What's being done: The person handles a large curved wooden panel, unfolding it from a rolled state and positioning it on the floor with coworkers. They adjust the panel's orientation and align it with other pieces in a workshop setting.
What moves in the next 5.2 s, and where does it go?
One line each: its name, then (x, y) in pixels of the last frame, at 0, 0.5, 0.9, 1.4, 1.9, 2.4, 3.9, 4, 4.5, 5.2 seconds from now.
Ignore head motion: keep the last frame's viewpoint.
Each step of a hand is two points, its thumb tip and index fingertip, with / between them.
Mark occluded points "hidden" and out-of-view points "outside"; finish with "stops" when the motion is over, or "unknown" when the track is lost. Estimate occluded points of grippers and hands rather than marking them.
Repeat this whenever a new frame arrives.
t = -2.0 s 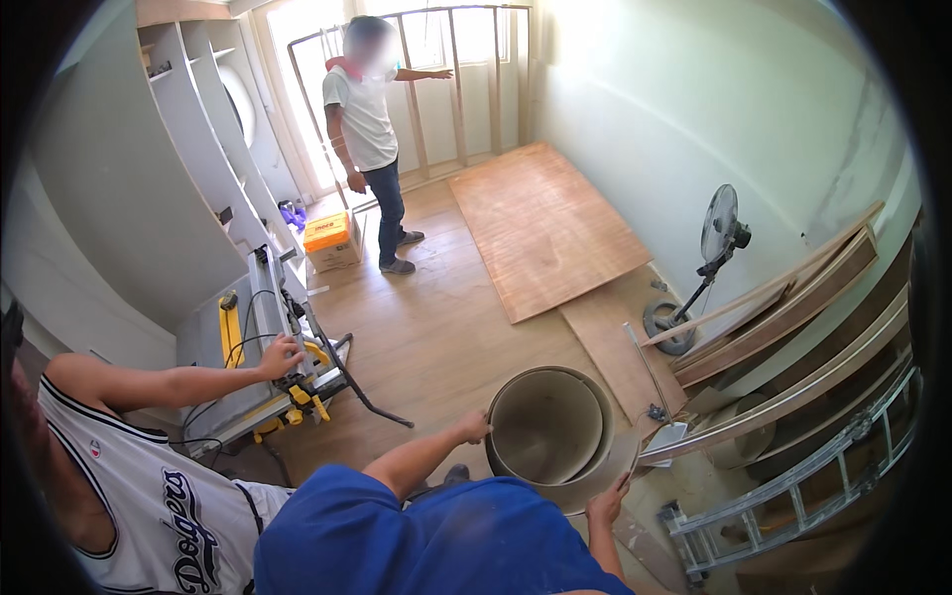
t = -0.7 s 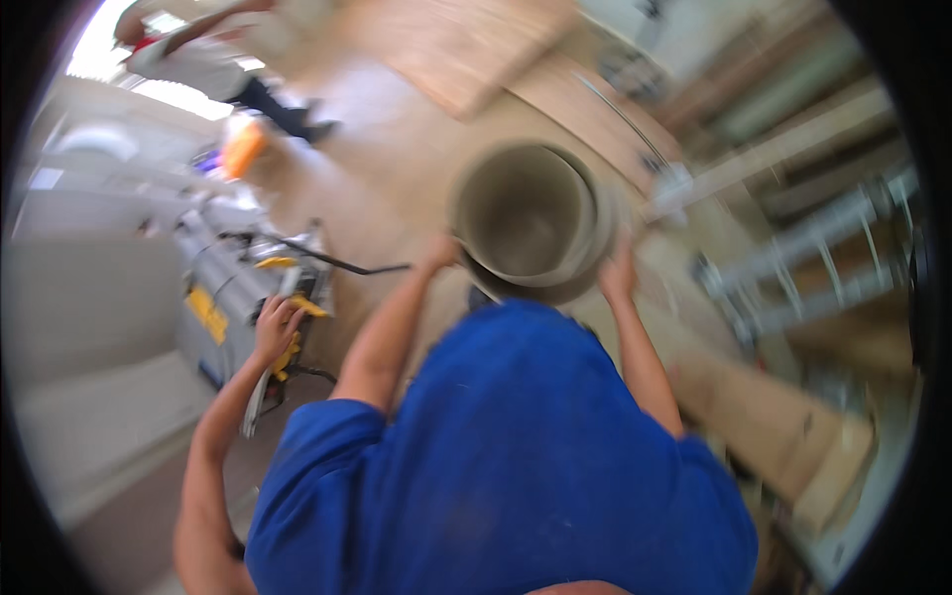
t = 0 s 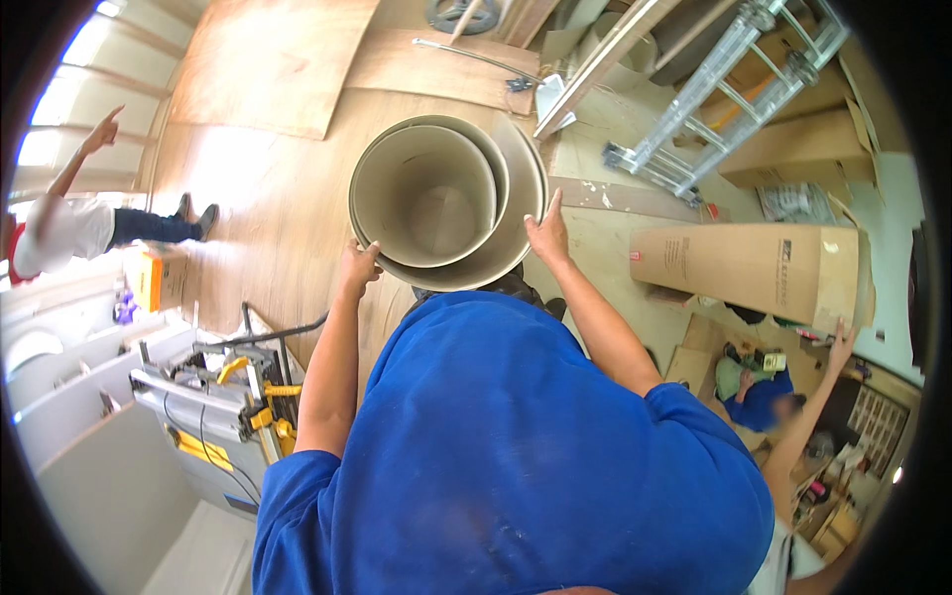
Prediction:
short rolled beige laminate sheet: (442, 201) (445, 202) (450, 206) (444, 200) (422, 199) (421, 202) (441, 215) (434, 227) (423, 233) (445, 218)
left hand: (379, 244)/(369, 243) (386, 242)/(378, 244) (380, 235)/(373, 238) (374, 237)/(348, 219) (367, 213)/(362, 209) (376, 231)/(364, 219) (377, 187)/(373, 182) (367, 199)/(361, 187) (407, 156)/(409, 145) (415, 150)/(413, 155)
right hand: (529, 216)/(564, 189) (525, 239)/(538, 228) (530, 241)/(539, 231) (527, 238)/(537, 227) (482, 202)/(497, 199) (477, 170)/(483, 165) (462, 151)/(469, 141) (455, 165)/(457, 156) (444, 162)/(442, 163) (478, 260)/(474, 267)

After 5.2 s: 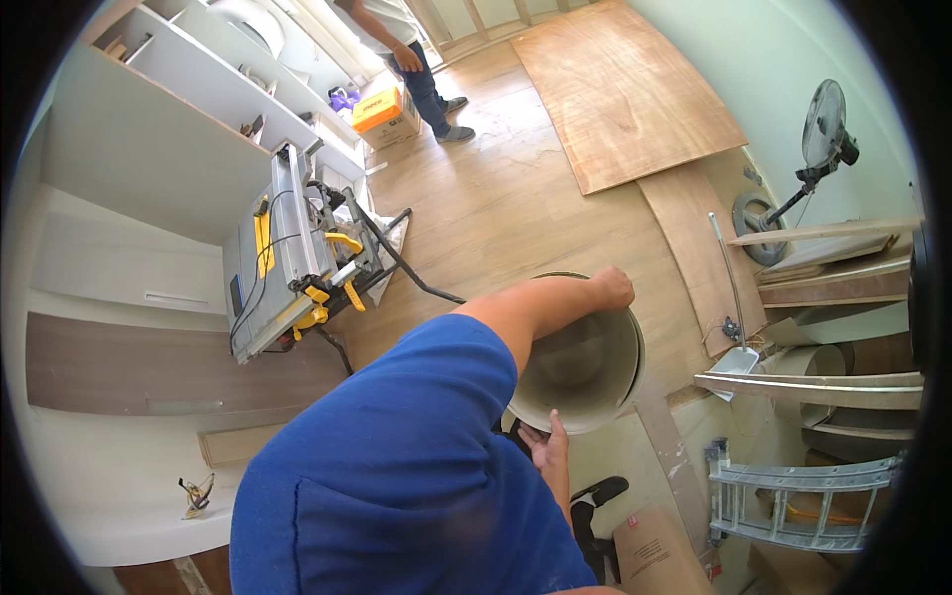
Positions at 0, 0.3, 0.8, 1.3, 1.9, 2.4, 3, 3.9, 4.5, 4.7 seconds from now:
short rolled beige laminate sheet: (577, 361) (579, 357) (570, 345) (522, 337) (365, 424) (313, 440) (318, 440) (294, 418) (242, 395) (242, 395)
left hand: (620, 298)/(615, 298) (618, 298)/(616, 299) (572, 275)/(576, 276) (483, 286)/(490, 283) (341, 393)/(343, 390) (291, 446)/(288, 444) (289, 451)/(286, 451) (265, 407)/(256, 405) (380, 260)/(380, 250) (419, 264)/(423, 253)
right hand: (555, 411)/(549, 408) (549, 413)/(556, 407) (574, 415)/(586, 404) (606, 371)/(607, 353) (453, 391)/(448, 386) (352, 415)/(359, 413) (385, 398)/(390, 385) (511, 336)/(519, 330) (571, 368)/(577, 368) (569, 362)/(574, 363)

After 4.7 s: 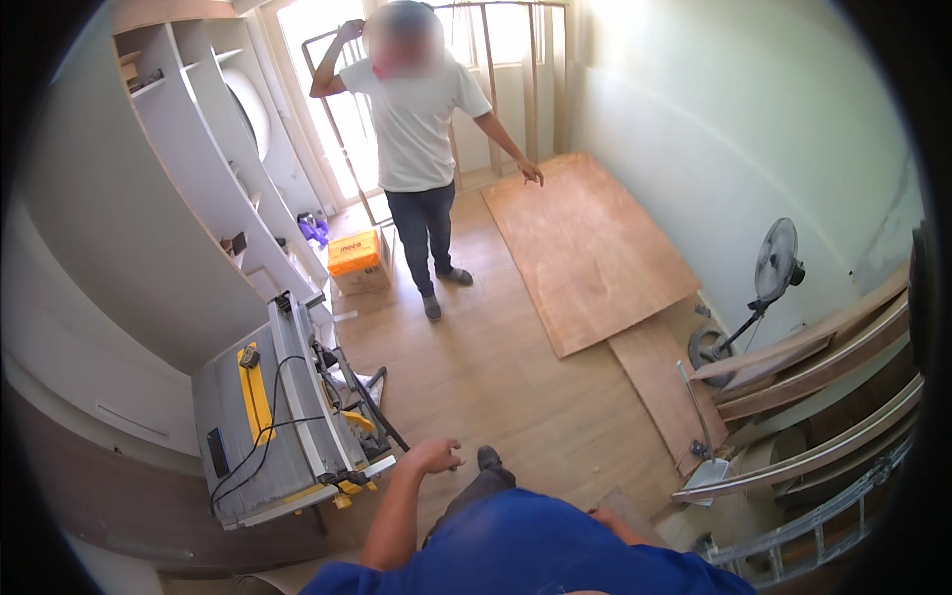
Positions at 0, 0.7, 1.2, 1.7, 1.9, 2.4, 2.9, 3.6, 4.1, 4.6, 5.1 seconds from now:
left hand: (460, 457)/(456, 443) (492, 375)/(487, 365) (532, 308)/(523, 304) (536, 301)/(530, 304) (527, 282)/(521, 289) (460, 245)/(457, 254) (424, 181)/(423, 186) (369, 26)/(367, 22) (367, 31)/(366, 27) (376, 43)/(377, 34) (490, 116)/(494, 129)
right hand: (584, 517)/(585, 516) (583, 477)/(583, 480) (616, 354)/(615, 357) (607, 319)/(606, 321) (604, 324)/(604, 328) (560, 250)/(560, 255) (515, 226)/(516, 231) (474, 159)/(476, 162) (471, 170)/(473, 175) (479, 166)/(480, 173) (465, 106)/(476, 105)

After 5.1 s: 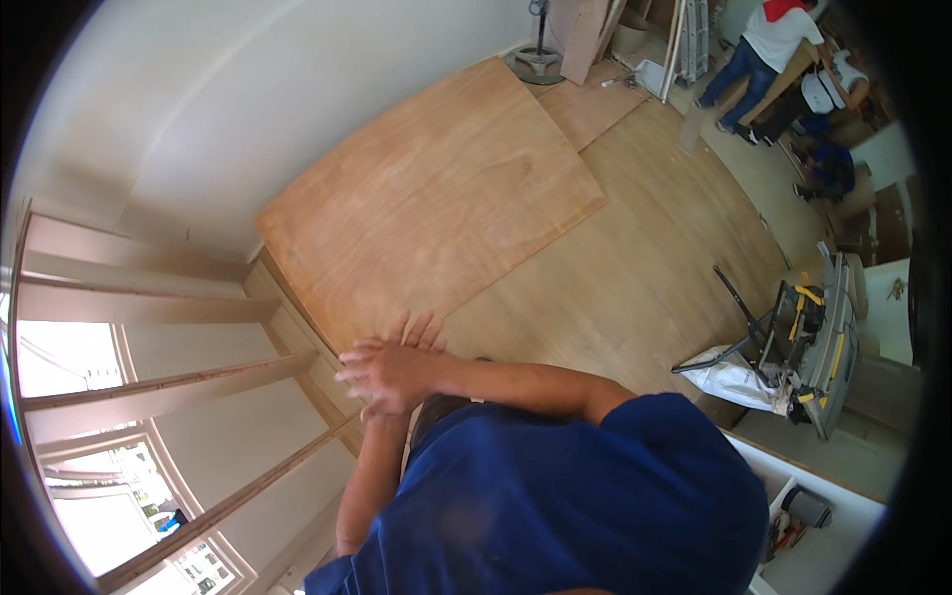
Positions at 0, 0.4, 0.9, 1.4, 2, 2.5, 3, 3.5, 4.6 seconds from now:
left hand: (371, 333)/(411, 313) (417, 330)/(411, 319) (423, 305)/(417, 305) (577, 204)/(572, 204) (583, 193)/(577, 194) (675, 145)/(671, 148) (676, 119)/(667, 121) (715, 150)/(705, 150) (756, 154)/(751, 152)
right hand: (367, 408)/(341, 383) (586, 367)/(593, 358) (528, 442)/(528, 438) (642, 361)/(634, 367) (656, 337)/(652, 343) (697, 282)/(692, 286) (725, 266)/(721, 273) (788, 194)/(785, 196) (788, 253)/(785, 255)

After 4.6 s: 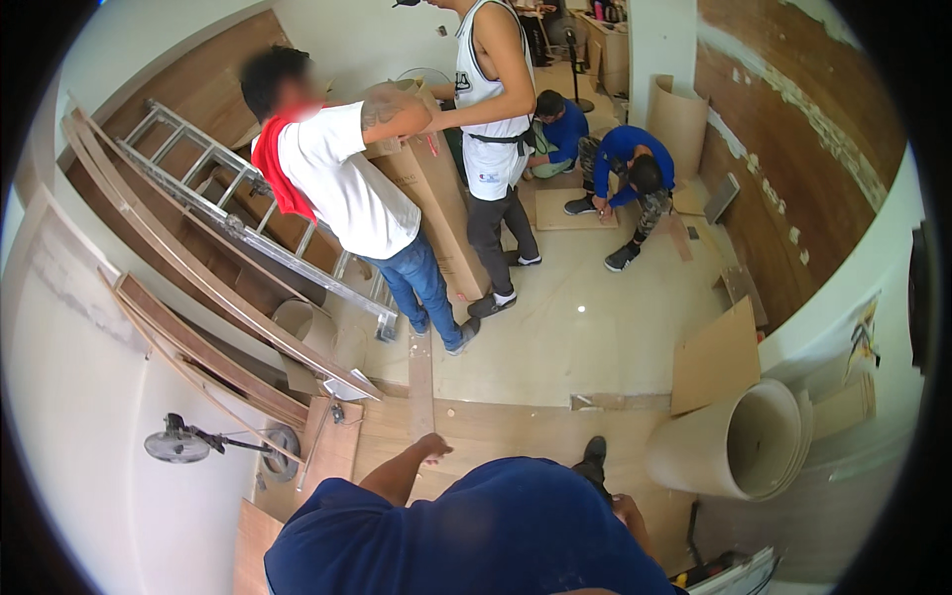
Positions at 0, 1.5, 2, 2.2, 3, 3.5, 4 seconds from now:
tall rolled beige laminate sheet: hidden (382, 105) (382, 105) (382, 105) (382, 105) (361, 81) (343, 51)
left hand: (454, 450)/(447, 454) (499, 365)/(499, 374) (547, 381)/(552, 389) (551, 381)/(555, 390) (502, 309)/(489, 314) (395, 77)/(372, 54) outside
right hand: (605, 503)/(605, 501) (635, 338)/(637, 341) (615, 253)/(616, 255) (595, 264)/(596, 266) (530, 217)/(523, 220) (404, 50)/(415, 51) (398, 63)/(401, 63)

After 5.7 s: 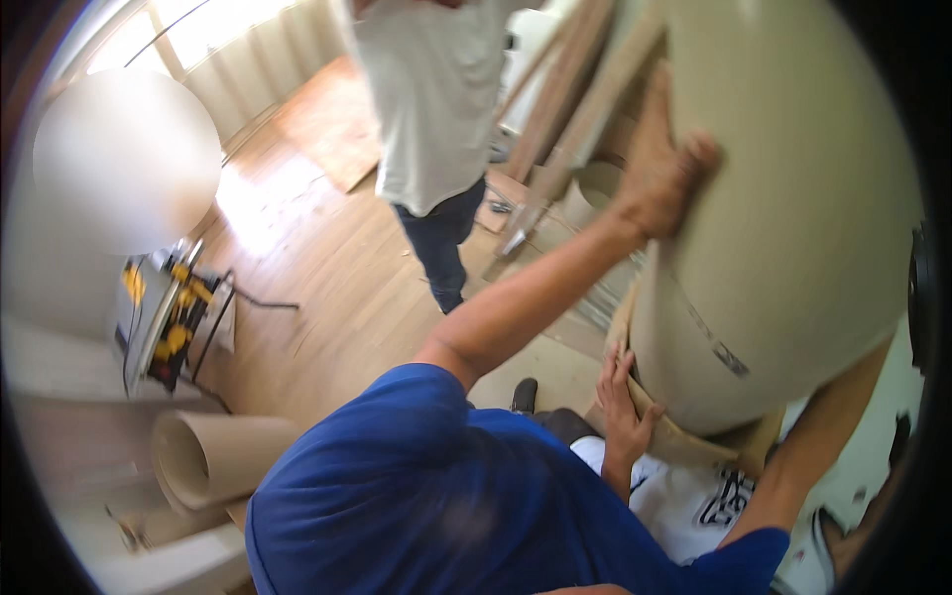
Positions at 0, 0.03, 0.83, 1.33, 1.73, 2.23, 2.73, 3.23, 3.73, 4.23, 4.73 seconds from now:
tall rolled beige laminate sheet: (773, 223) (768, 207) (473, 105) (533, 124) (587, 82) (402, 128) (252, 107) (300, 121) (331, 150) (313, 168) (300, 159)
left hand: (701, 147)/(658, 72) (698, 139)/(649, 65) (477, 123)/(468, 106) (458, 206)/(458, 190) (303, 90)/(370, 56) (202, 84)/(233, 51) (217, 153)/(232, 144) (223, 123)/(242, 117) (239, 159)/(257, 157) (229, 185)/(246, 184) (200, 151)/(203, 140)
right hand: (659, 395)/(634, 349) (658, 392)/(634, 350) outside (494, 288)/(488, 258) (503, 322)/(492, 292) (308, 148)/(309, 106) (276, 49)/(272, 60) (282, 63)/(284, 75) (308, 112)/(309, 119) (313, 90)/(316, 100) (302, 103)/(315, 88)

